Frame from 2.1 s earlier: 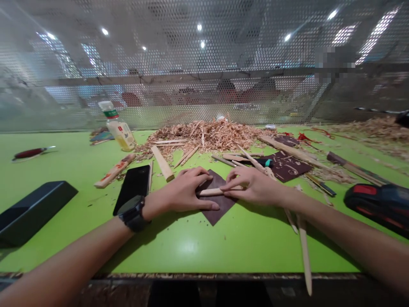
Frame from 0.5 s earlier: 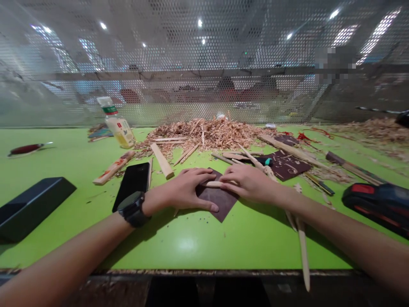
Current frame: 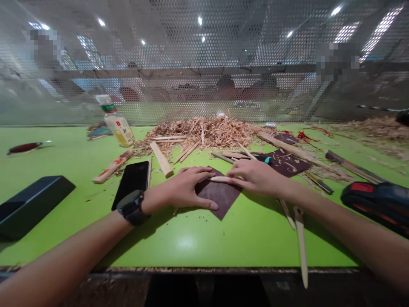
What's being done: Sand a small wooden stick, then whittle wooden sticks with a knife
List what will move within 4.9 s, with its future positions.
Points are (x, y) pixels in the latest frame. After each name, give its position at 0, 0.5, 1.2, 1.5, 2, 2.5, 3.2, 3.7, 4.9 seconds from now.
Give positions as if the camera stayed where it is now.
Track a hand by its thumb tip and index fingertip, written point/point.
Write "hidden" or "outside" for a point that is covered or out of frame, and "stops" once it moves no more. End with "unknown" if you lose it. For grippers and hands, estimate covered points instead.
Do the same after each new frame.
small pointed wooden stick: (228, 180) (222, 187) (227, 181) (221, 185) (226, 182) (223, 185) (222, 184) (226, 180) (222, 186)

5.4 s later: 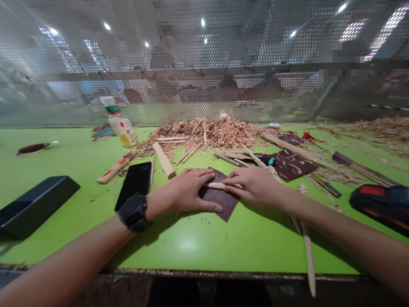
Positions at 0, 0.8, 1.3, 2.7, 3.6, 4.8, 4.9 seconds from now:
small pointed wooden stick: (225, 186) (222, 191) (227, 184) (230, 182) (224, 191) (230, 184) (221, 195)
right hand: (227, 187)/(222, 187) (223, 192)/(218, 192) (226, 187)/(222, 187) (228, 186)/(226, 186) (226, 193)/(220, 193) (228, 187)/(224, 187) (223, 195)/(218, 196)

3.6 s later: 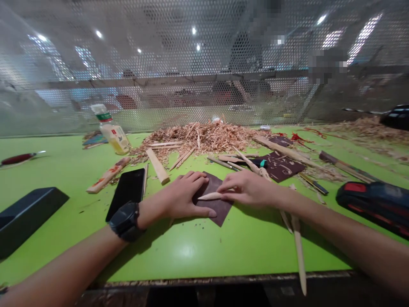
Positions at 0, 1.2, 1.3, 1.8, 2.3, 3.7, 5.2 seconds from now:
small pointed wooden stick: (217, 195) (223, 187) (215, 199) (223, 180) (215, 193) (223, 187) (221, 185)
left hand: (216, 218)/(210, 188) (217, 217)/(212, 184) (217, 217)/(211, 185) (208, 211)/(207, 174) (217, 211)/(208, 182) (217, 208)/(214, 186) (216, 209)/(213, 185)
right hand: (219, 197)/(214, 197) (221, 191)/(217, 191) (216, 200)/(212, 201) (225, 181)/(221, 181) (218, 194)/(215, 194) (219, 190)/(216, 192) (219, 190)/(214, 191)

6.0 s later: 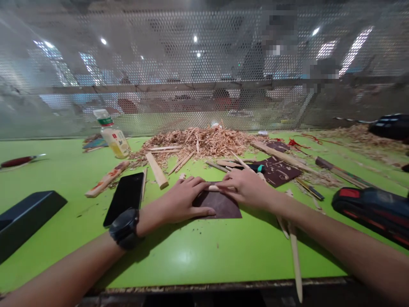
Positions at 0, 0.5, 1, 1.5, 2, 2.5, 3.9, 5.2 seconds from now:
left hand: (216, 215)/(213, 189) (209, 184)/(207, 184) (205, 177)/(208, 181) (205, 177)/(206, 184) (201, 178)/(206, 176) (209, 191)/(210, 191) (213, 208)/(210, 188) (199, 182)/(200, 183)
right hand: (218, 192)/(213, 193) (220, 181)/(221, 191) (222, 177)/(236, 191) (220, 188)/(226, 188) (223, 183)/(226, 187) (219, 190)/(216, 189) (228, 191)/(223, 189) (226, 180)/(237, 192)

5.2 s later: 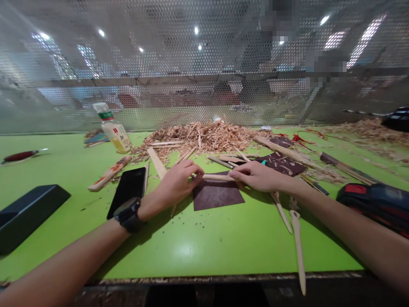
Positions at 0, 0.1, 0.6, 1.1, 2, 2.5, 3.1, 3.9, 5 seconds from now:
small pointed wooden stick: (218, 177) (217, 176) (219, 175) (217, 184) (217, 192) (218, 192) (218, 189) (219, 186) (217, 190)
left hand: (201, 177)/(201, 177) (201, 177)/(200, 177) (207, 180)/(205, 179) (214, 191)/(209, 187) (218, 206)/(212, 188) (219, 207)/(214, 187) (219, 207)/(215, 189) (219, 206)/(214, 189) (219, 206)/(217, 187)
right hand: (228, 174)/(239, 187) (229, 171)/(237, 183) (229, 176)/(225, 176) (223, 185)/(222, 184) (225, 192)/(224, 195) (228, 192)/(227, 195) (223, 190)/(220, 191) (224, 188)/(219, 188) (221, 192)/(217, 195)

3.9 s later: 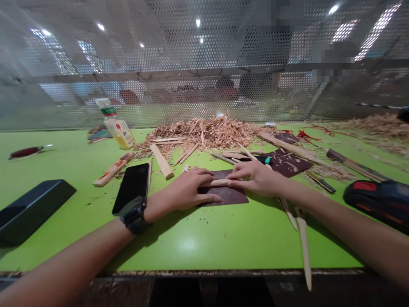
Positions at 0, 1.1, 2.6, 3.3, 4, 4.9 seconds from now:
right hand: (227, 184)/(222, 185) (224, 188)/(220, 191) (231, 185)/(228, 186) (223, 190)/(223, 194) (230, 186)/(227, 187) (229, 186)/(225, 187)

